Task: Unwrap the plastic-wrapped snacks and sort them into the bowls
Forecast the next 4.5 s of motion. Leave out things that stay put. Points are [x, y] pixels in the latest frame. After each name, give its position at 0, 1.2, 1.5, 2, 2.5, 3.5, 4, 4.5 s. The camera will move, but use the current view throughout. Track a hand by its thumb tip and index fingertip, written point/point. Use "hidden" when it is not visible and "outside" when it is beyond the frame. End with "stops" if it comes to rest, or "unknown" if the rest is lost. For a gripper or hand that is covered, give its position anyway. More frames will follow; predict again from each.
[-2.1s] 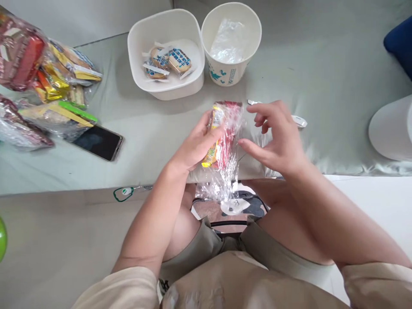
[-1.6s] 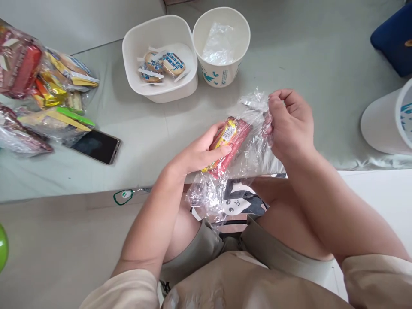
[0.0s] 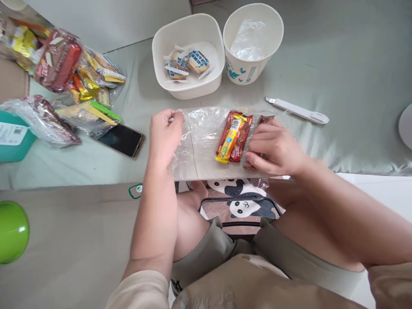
red and yellow snack bars: [234, 137] [234, 137] [234, 137] [230, 147] [233, 147] [264, 147] [250, 126] hidden
left hand: [184, 113]/[183, 123] [189, 111]/[188, 116] [151, 99]/[156, 109] [205, 148]/[216, 130] [207, 151]/[217, 130] [207, 151]/[217, 130] [206, 142]/[216, 129] [208, 137]/[216, 130]
right hand: [244, 154]/[259, 160] [253, 150]/[221, 137] [247, 140]/[219, 133] [241, 137]/[218, 136] [244, 139]/[231, 139] [272, 145]/[254, 138] [238, 136]/[243, 127] unknown

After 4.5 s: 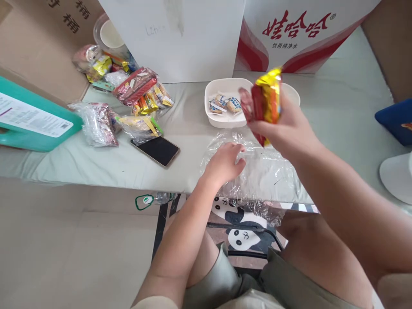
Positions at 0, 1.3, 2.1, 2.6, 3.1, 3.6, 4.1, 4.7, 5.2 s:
clear plastic wrap sheet: [254, 172] [261, 168] [257, 169] [243, 166] [234, 169] [230, 175] [233, 176] stops
left hand: [240, 159]/[245, 154] [231, 135]/[229, 135] [215, 137]/[215, 136] [210, 146]/[205, 136] [207, 175]/[202, 154] [198, 168]/[192, 160] [206, 172]/[200, 169] [203, 159]/[193, 160] [201, 155]/[194, 151]

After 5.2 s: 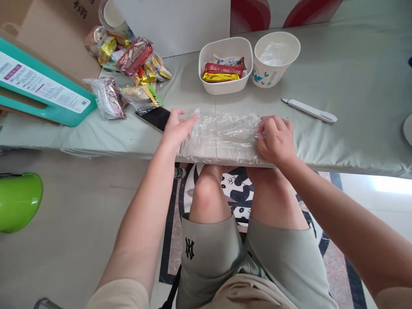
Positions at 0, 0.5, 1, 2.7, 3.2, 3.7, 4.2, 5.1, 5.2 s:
clear plastic wrap sheet: [223, 137] [222, 139] [233, 141] [237, 130] [239, 132] [248, 135] [236, 128] [257, 127] [253, 127]
left hand: [194, 120]/[186, 115] [187, 130]/[175, 120] [184, 134]/[181, 135] [199, 121]/[196, 118] [249, 126]/[256, 117] [243, 140]/[249, 122] [233, 163]/[247, 157] [239, 145]/[234, 132] [235, 143]/[230, 130]
right hand: [259, 133]/[258, 133] [257, 136]/[256, 130] [265, 124]/[269, 123] [277, 161]/[285, 163] [261, 132]/[252, 121] [274, 154]/[274, 135] [276, 178]/[270, 155] [267, 140]/[266, 125] [267, 140]/[268, 122]

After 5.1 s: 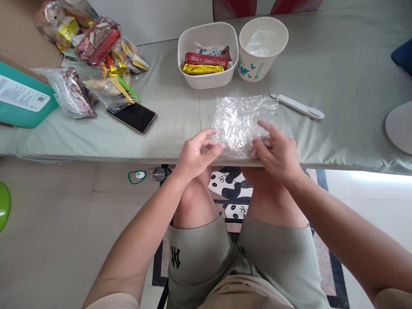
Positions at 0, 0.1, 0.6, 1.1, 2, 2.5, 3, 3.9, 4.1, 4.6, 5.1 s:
clear plastic wrap sheet: [243, 126] [240, 126] [239, 131] [238, 136] [240, 140] [245, 150] [252, 163] [253, 103] [252, 102] [257, 42] [256, 45]
left hand: [224, 147]/[219, 132] [220, 144]/[215, 130] [218, 144]/[219, 132] [222, 158]/[234, 151] [211, 143]/[217, 128] [223, 166]/[229, 153] [240, 159]/[247, 156] [263, 102]/[245, 100] [262, 103]/[246, 107] [236, 91]/[229, 96] [209, 108]/[207, 119]
right hand: [254, 140]/[253, 124] [254, 140]/[255, 120] [264, 139]/[271, 111] [254, 160]/[244, 149] [263, 138]/[270, 120] [247, 162]/[236, 159] [253, 163]/[248, 153] [259, 103]/[268, 95] [253, 112]/[257, 111] [259, 25]/[258, 41] [213, 244]/[214, 251]

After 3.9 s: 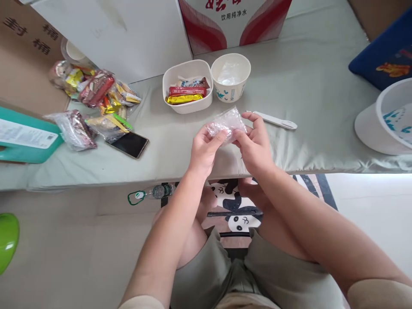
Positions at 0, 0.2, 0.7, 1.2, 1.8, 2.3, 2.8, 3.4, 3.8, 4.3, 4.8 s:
clear plastic wrap sheet: [227, 125] [226, 125] [227, 73] stops
plastic-wrapped yellow and green snacks: [109, 126] [109, 126] [109, 126] [109, 126] [109, 126] [109, 126] [109, 126] [109, 126] [107, 128] [109, 124] [195, 133]
left hand: [231, 127]/[221, 123] [231, 127]/[222, 129] [210, 117]/[205, 122] [189, 135]/[188, 143] [190, 169]/[191, 176] [193, 180]/[191, 190] [204, 187]/[199, 196] [90, 141]/[104, 149] [74, 154]/[85, 145] [96, 132]/[107, 133] [191, 121]/[186, 128]
right hand: [230, 126]/[240, 116] [226, 134]/[232, 131] [225, 61]/[228, 72] [208, 261]/[209, 268] [237, 305]/[235, 296] [232, 302]/[235, 303] [210, 258]/[209, 246] [149, 162]/[149, 159] [115, 133]/[112, 115] [112, 130]/[127, 122] [240, 133]/[240, 125]

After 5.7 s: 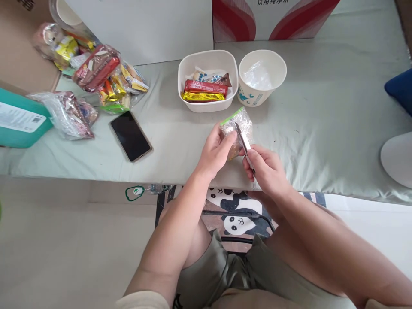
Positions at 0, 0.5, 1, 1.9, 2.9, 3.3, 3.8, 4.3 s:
plastic-wrapped yellow and green snacks: [236, 132] [212, 121] [229, 137] [236, 144] [233, 147] [239, 145] [238, 154] [237, 157]
white utility knife: [246, 150] [241, 157] [285, 134] stops
left hand: [237, 129]/[236, 126] [203, 112]/[204, 111] [214, 120]/[220, 126] [228, 126]/[226, 133] [215, 144]/[215, 146] [195, 141]/[192, 144] [221, 166]/[218, 157] [207, 139]/[208, 142]
right hand: [241, 149]/[238, 159] [237, 161]/[236, 168] [280, 137]/[281, 131] [251, 155]/[250, 157] [280, 149]/[272, 152] [300, 146]/[293, 148] [273, 162]/[272, 155] [262, 158]/[261, 156]

